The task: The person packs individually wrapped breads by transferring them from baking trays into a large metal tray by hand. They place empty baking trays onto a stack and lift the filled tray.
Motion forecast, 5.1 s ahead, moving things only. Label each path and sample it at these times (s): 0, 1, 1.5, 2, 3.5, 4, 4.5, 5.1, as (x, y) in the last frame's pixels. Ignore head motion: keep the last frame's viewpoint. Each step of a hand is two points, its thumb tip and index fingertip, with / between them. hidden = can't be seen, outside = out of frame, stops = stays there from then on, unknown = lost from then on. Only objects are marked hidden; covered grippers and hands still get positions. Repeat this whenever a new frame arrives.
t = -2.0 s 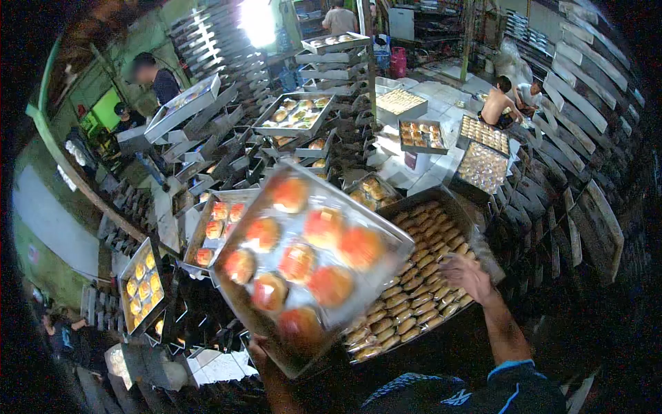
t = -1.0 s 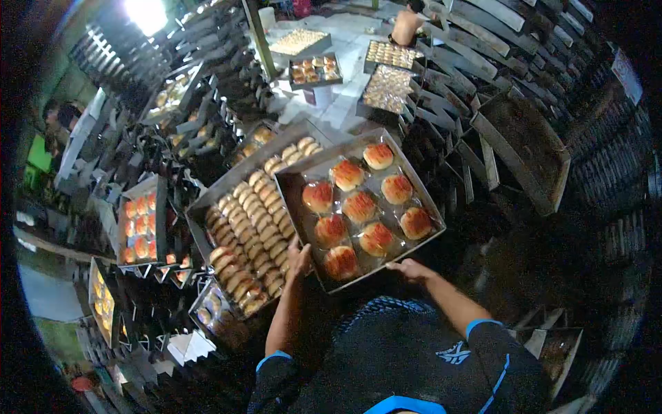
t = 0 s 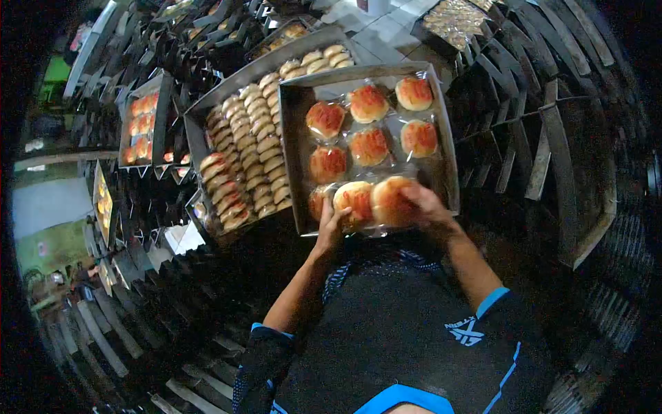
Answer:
bunch of wrapped breads: (372, 203) (331, 176) (373, 139) (313, 179) (266, 179) (260, 177) (292, 179) (184, 127)
left hand: (350, 200)/(341, 183) (301, 169)/(311, 154) (346, 129)/(352, 123) (235, 183)/(250, 153) (185, 207)/(198, 167) (182, 204)/(196, 164) (216, 192)/(236, 160) (162, 125)/(176, 121)
right hand: (400, 186)/(390, 183) (359, 160)/(351, 152) (392, 123)/(376, 124) (300, 162)/(284, 163) (256, 172)/(240, 162) (240, 171)/(228, 159) (293, 162)/(280, 160) (175, 104)/(170, 122)

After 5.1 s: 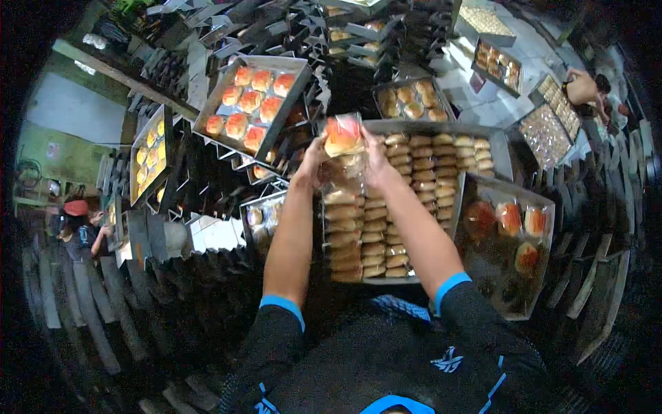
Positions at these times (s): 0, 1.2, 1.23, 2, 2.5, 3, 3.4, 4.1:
bunch of wrapped breads: (343, 150) (348, 165) (350, 167) (343, 168) stops
wrapped round bread: (479, 219) (479, 219) (479, 219) (393, 142) (346, 133) stops
bunch of wrapped breads: (528, 228) (528, 228) (528, 228) (528, 228) (528, 228) (528, 228) (528, 229) (510, 255)
left hand: (328, 135)/(345, 140) (348, 187)/(331, 166) (347, 194)/(329, 174) (324, 141)/(320, 133) (341, 145)/(330, 124) (361, 197)/(348, 173) (495, 233)/(489, 218) (503, 246)/(494, 233)
right hand: (364, 123)/(339, 136) (428, 184)/(436, 167) (446, 194)/(454, 176) (395, 148)/(405, 120) (360, 129)/(363, 119) (362, 126)/(357, 127) (537, 219)/(548, 215) (528, 265)/(529, 253)

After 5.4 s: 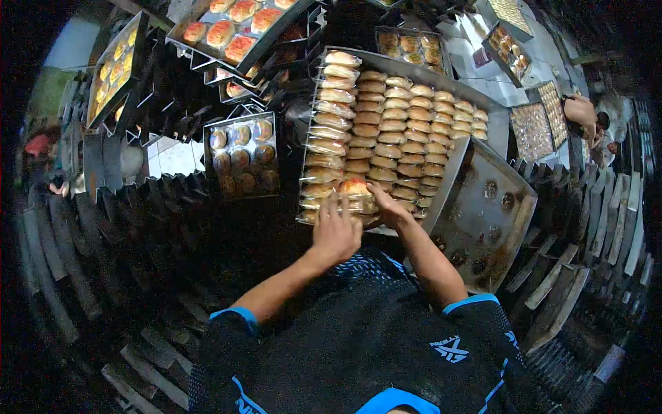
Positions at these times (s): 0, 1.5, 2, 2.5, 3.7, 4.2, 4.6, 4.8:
square metal baking tray: (478, 215) (562, 310) (564, 314) (579, 300) stops
square metal baking tray: (238, 19) (238, 19) (238, 19) (243, 12) (476, 218) (483, 215) stops
bunch of wrapped breads: hidden hidden hidden (219, 33) (461, 254) (471, 256) (482, 261) (485, 236)
bunch of wrapped breads: hidden hidden hidden outside (502, 197) stops
left hand: (359, 219)/(343, 188) (545, 295)/(544, 282) (546, 305)/(555, 282) (218, 63)/(229, 63) (418, 252)/(429, 231) (471, 260)/(460, 238) (477, 258)/(470, 244) (484, 240)/(479, 212)
right hand: (370, 179)/(363, 185) (516, 346)/(519, 344) (517, 335)/(520, 333) (504, 319)/(506, 319) (504, 252)/(501, 253) (485, 270)/(500, 259) (507, 267)/(502, 257) (501, 238)/(490, 227)

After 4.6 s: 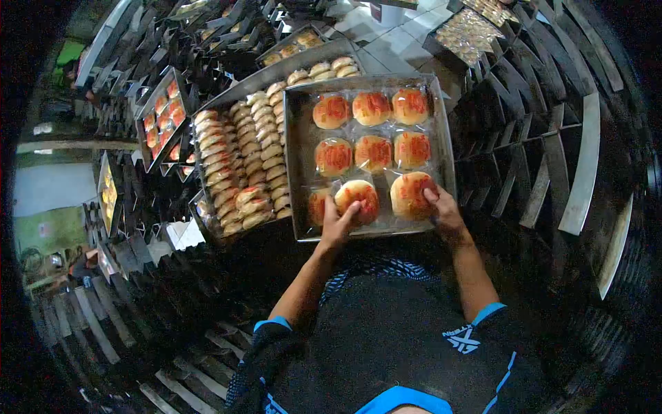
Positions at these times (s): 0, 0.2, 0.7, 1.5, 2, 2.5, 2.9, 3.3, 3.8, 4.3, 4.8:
bunch of wrapped breads: (381, 199) (345, 170) (338, 201) (372, 148) (228, 154) (258, 160) (250, 163) (236, 165) stops
bunch of wrapped breads: (390, 113) (390, 113) (390, 113) (390, 113) (390, 113) (390, 113) (390, 113) (390, 113) (378, 124) (371, 129) (399, 103)
left hand: (358, 199)/(350, 187) (327, 175)/(319, 151) (293, 194)/(296, 178) (342, 137)/(364, 141) (192, 156)/(210, 146) (233, 149)/(243, 151) (231, 154)/(217, 141) (236, 155)/(224, 141) (339, 122)/(307, 107) (345, 126)/(345, 117) (376, 91)/(383, 86)
right hand: (419, 188)/(413, 180) (351, 160)/(344, 157) (346, 187)/(347, 183) (392, 130)/(378, 129) (213, 131)/(211, 142) (239, 131)/(241, 145) (236, 130)/(254, 144) (237, 142)/(253, 132) (407, 136)/(437, 114) (388, 111)/(379, 108) (416, 85)/(417, 83)

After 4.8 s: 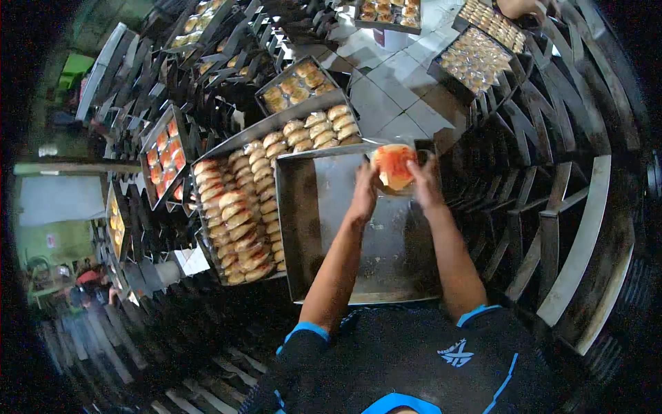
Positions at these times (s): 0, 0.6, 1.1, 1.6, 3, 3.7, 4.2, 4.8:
square metal baking tray: (358, 223) (358, 223) (358, 223) (358, 223) (593, 345) (599, 290) stops
square metal baking tray: (165, 155) (165, 155) (165, 155) (165, 155) (165, 155) (165, 155) (155, 165) (289, 233)
bunch of wrapped breads: (394, 169) (204, 164) (227, 167) (223, 173) hidden (224, 182) stops
wrapped round bread: hidden hidden hidden hidden hidden (139, 188) (134, 186) (224, 245)
bunch of wrapped breads: hidden hidden hidden hidden hidden (156, 188) (150, 194) (287, 276)
left hand: (368, 164)/(377, 154) (178, 170)/(192, 158) (199, 174)/(204, 167) (212, 181)/(197, 169) (355, 369)/(361, 333) (170, 200)/(173, 199) (149, 196)/(155, 193) (170, 261)/(187, 253)
right hand: (411, 158)/(413, 151) (196, 151)/(197, 156) (226, 142)/(225, 153) (218, 150)/(230, 155) (571, 379)/(576, 362) (515, 365)/(526, 357) (510, 362)/(522, 350) (389, 210)/(383, 214)

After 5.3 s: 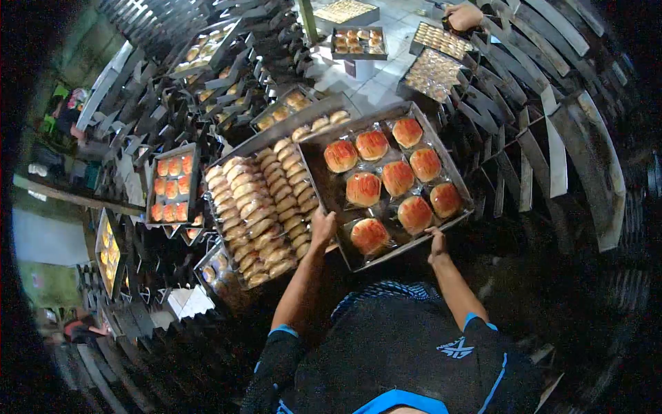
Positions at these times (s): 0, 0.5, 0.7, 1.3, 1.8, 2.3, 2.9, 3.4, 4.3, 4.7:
wrapped round bread: (363, 189) (372, 185) (371, 181) (216, 151) (221, 157) (222, 157) (232, 159) stops
bunch of wrapped breads: (415, 214) (412, 209) (412, 209) (412, 209) (412, 209) (412, 209) (412, 209) (412, 209) (400, 223) (386, 237)
left hand: (332, 210)/(333, 199) (375, 187)/(343, 186) (384, 185)/(347, 186) (213, 172)/(212, 168) (218, 170)/(220, 170) (219, 174)/(217, 167) (232, 176)/(218, 166) (262, 196)/(241, 187) (405, 214)/(392, 209) (363, 235)/(353, 223)
right hand: (429, 224)/(425, 224) (418, 171)/(415, 165) (373, 147)/(370, 141) (225, 157)/(220, 140) (233, 156)/(219, 149) (228, 151)/(219, 143) (238, 147)/(241, 151) (282, 175)/(280, 155) (429, 206)/(443, 188) (405, 219)/(398, 216)

